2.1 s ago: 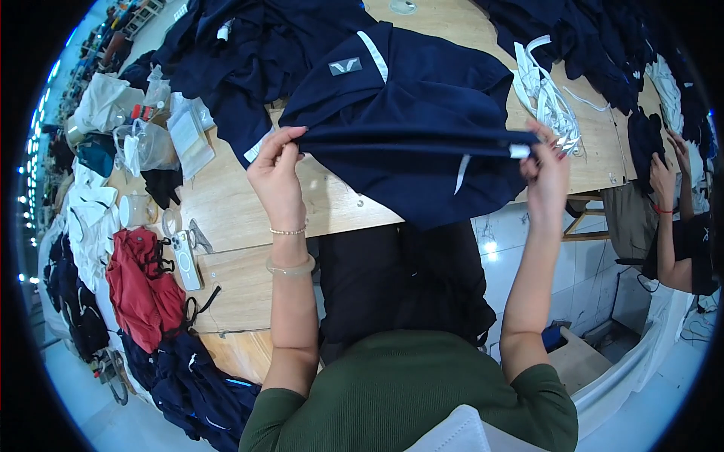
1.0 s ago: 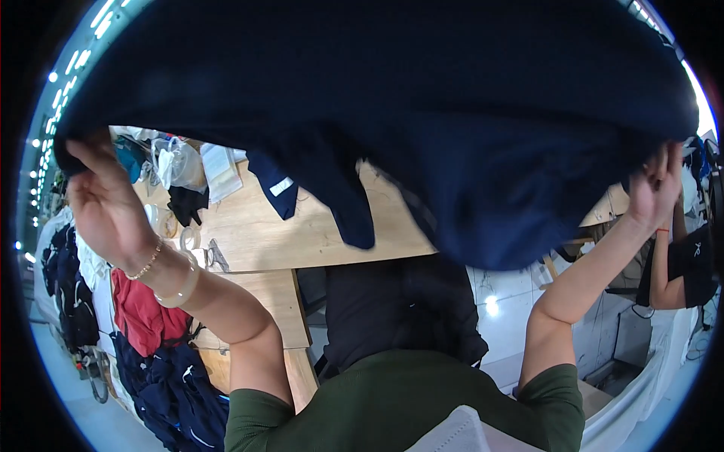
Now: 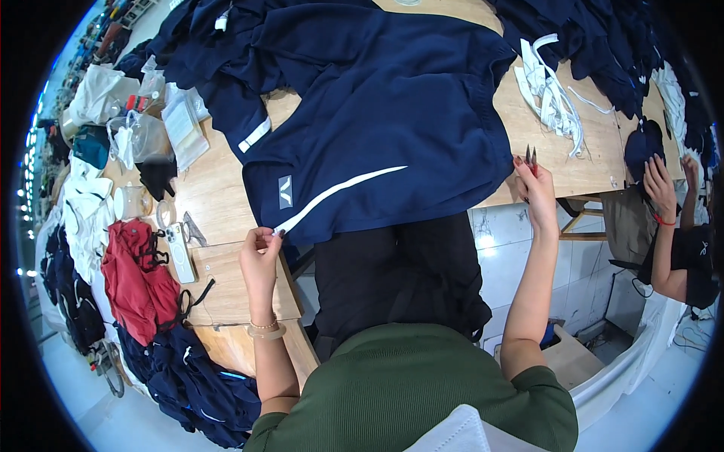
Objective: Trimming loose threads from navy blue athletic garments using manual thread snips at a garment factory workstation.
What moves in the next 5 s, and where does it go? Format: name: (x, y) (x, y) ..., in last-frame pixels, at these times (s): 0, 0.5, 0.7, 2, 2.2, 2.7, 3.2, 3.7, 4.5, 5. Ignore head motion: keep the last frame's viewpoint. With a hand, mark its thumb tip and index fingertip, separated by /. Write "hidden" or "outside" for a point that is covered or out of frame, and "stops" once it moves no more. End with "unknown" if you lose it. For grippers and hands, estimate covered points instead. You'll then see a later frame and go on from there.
navy shorts with white stripes: (385, 130) (387, 127) (413, 124) (394, 146) (396, 149) (399, 151) (400, 146) (400, 141) stops
red-handled thread snips: (531, 163) (527, 160) (572, 139) (523, 186) (536, 181) (431, 186) (472, 173) (442, 139) (417, 167) (415, 167)
left hand: (274, 232)/(271, 233) (267, 189)/(241, 174) (309, 196)/(306, 187) (258, 165)/(257, 166) (258, 169)/(256, 170) (260, 174)/(258, 175) (324, 174)/(312, 161) (366, 155)/(372, 157) (381, 160)/(383, 162) (383, 162)/(384, 164)
right hand: (516, 161)/(507, 161) (511, 160)/(508, 156) (552, 135)/(553, 131) (522, 184)/(514, 174) (528, 175)/(523, 166) (415, 183)/(408, 179) (444, 177)/(443, 176) (435, 148)/(441, 136) (413, 172)/(426, 164) (411, 174)/(425, 165)

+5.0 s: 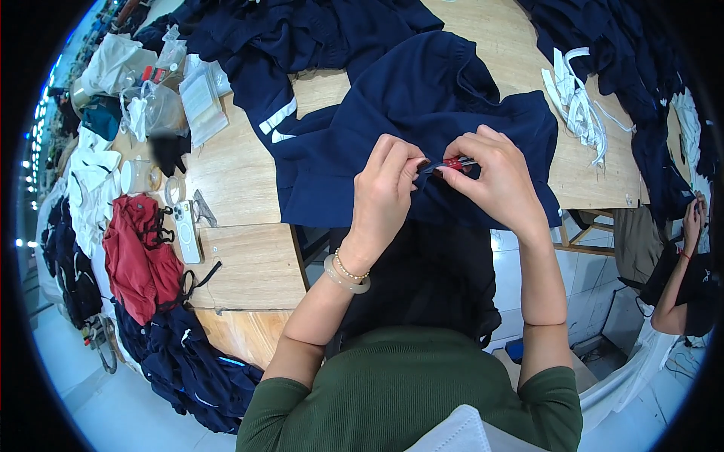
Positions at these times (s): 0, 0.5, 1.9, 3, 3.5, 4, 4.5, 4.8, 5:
navy shorts with white stripes: (428, 133) (441, 140) (419, 148) hidden (434, 167) (675, 142) (652, 98) stops
red-handled thread snips: (447, 165) (502, 162) (488, 63) hidden (515, 143) hidden (623, 117) (578, 104) (577, 109)
left hand: (415, 157)/(416, 159) (430, 110)/(425, 107) (330, 182)/(321, 160) (433, 88)/(416, 41) (390, 114)/(394, 72) (378, 154)/(379, 131) (351, 164)/(358, 151) (340, 167)/(346, 157) (340, 144)/(344, 134)
right hand: (443, 172)/(456, 164) (497, 166)/(500, 161) (497, 63)/(489, 56) unknown

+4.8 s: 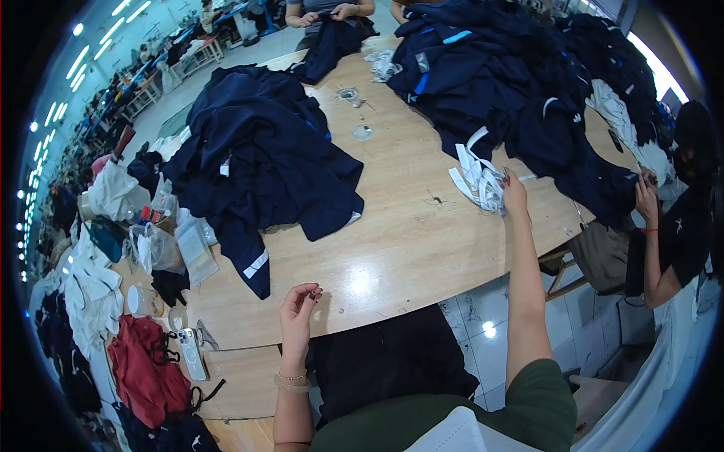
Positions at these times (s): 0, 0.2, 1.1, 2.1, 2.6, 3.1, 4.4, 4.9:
navy shorts with white stripes: (315, 181) (315, 181) (345, 212) (382, 249) (378, 280) stops
red-handled thread snips: (506, 179) (504, 185) (491, 234) (389, 179) (358, 181) (419, 249) (399, 269) (385, 291)
left hand: (313, 294)/(316, 286) (310, 278)/(312, 269) (387, 302)/(388, 286) (359, 218)/(361, 218) (356, 285)/(364, 272) (356, 289)/(360, 275) (373, 284)/(375, 267) (362, 304)/(361, 284)
right hand: (503, 180)/(504, 167) (516, 192)/(515, 175) (484, 236)/(477, 223) (378, 193)/(365, 189) (346, 200)/(343, 200) (416, 254)/(421, 240) (396, 275)/(403, 261) (369, 291)/(362, 275)

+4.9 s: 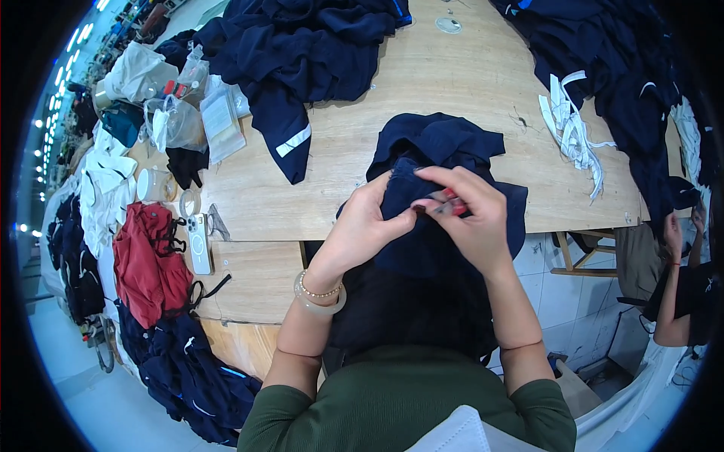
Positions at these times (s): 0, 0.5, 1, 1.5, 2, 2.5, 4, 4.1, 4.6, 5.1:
navy shorts with white stripes: (436, 194) (438, 197) (433, 199) (433, 199) (433, 199) (433, 199) (406, 202) (411, 203) stops
red-handled thread snips: (449, 205) (565, 167) (651, 388) (652, 330) (642, 271) (622, 217) (478, 149) (482, 150) (491, 145) (474, 177)
left hand: (415, 214)/(417, 188) (407, 218)/(399, 193) (329, 298)/(382, 231) (200, 445)/outside outside (360, 282)/(358, 256) (421, 214)/(421, 200) (418, 199)/(414, 186) (405, 165)/(400, 160) (417, 174)/(420, 151)
right hand: (428, 200)/(427, 177) (548, 156)/(544, 152) (629, 439)/(599, 432) (630, 415)/(611, 433) (637, 410)/(616, 430) (597, 232)/(573, 236) (453, 148)/(444, 151) (460, 145)/(450, 150) (470, 138)/(456, 144) (465, 182)/(476, 174)

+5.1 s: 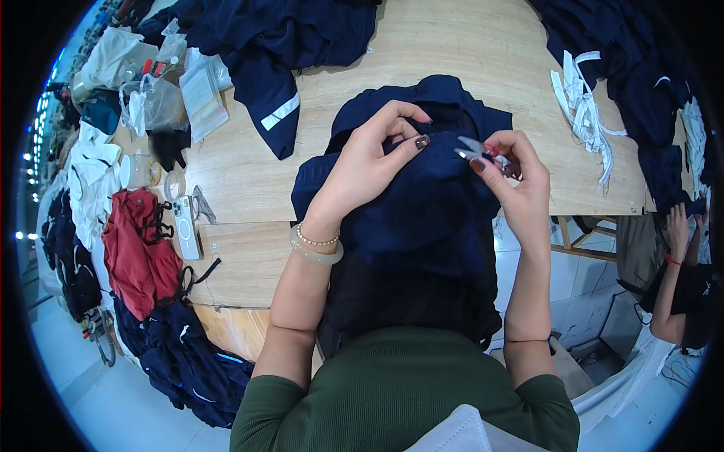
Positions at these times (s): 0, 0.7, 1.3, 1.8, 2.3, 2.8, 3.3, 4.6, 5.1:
red-handled thread snips: (484, 155) (467, 172) (451, 150) (464, 144) (467, 168) (460, 169) (499, 170) (473, 148) (455, 173)
left hand: (420, 149)/(424, 123) (405, 176)/(418, 118) (409, 186)/(413, 123) (423, 187)/(416, 115) (419, 188)/(420, 115) (420, 190)/(421, 130) (419, 177)/(410, 133) (403, 163)/(396, 132) (404, 163)/(396, 133)
right hand: (475, 160)/(487, 151) (457, 183)/(477, 168) (430, 156)/(435, 180) (465, 148)/(455, 154) (456, 185)/(475, 162) (448, 185)/(464, 162) (451, 189)/(463, 148) (451, 148)/(451, 144) (447, 167)/(435, 140)

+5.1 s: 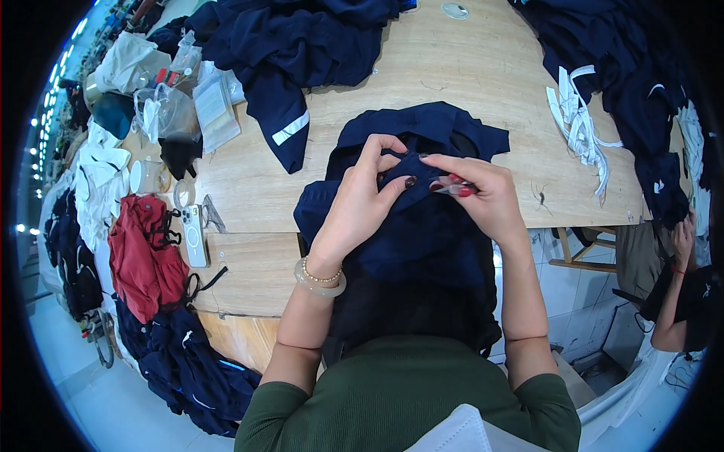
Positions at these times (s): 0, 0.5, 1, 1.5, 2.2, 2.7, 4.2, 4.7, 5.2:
red-handled thread snips: (455, 188) (470, 182) (478, 141) (467, 166) (442, 171) (441, 169) (443, 175) (489, 121) (496, 112)
left hand: (407, 179)/(400, 151) (408, 185)/(409, 161) (412, 173)/(411, 170) (403, 163)/(407, 163) (399, 163)/(405, 164) (401, 163)/(404, 165) (407, 211)/(407, 187) (403, 204)/(402, 187) (404, 205)/(403, 190)
right hand: (447, 182)/(435, 157) (451, 185)/(451, 178) (473, 151)/(470, 151) (466, 172)/(472, 162) (441, 180)/(447, 165) (440, 180)/(447, 166) (420, 183)/(416, 176) (457, 131)/(453, 131) (473, 114)/(466, 112)

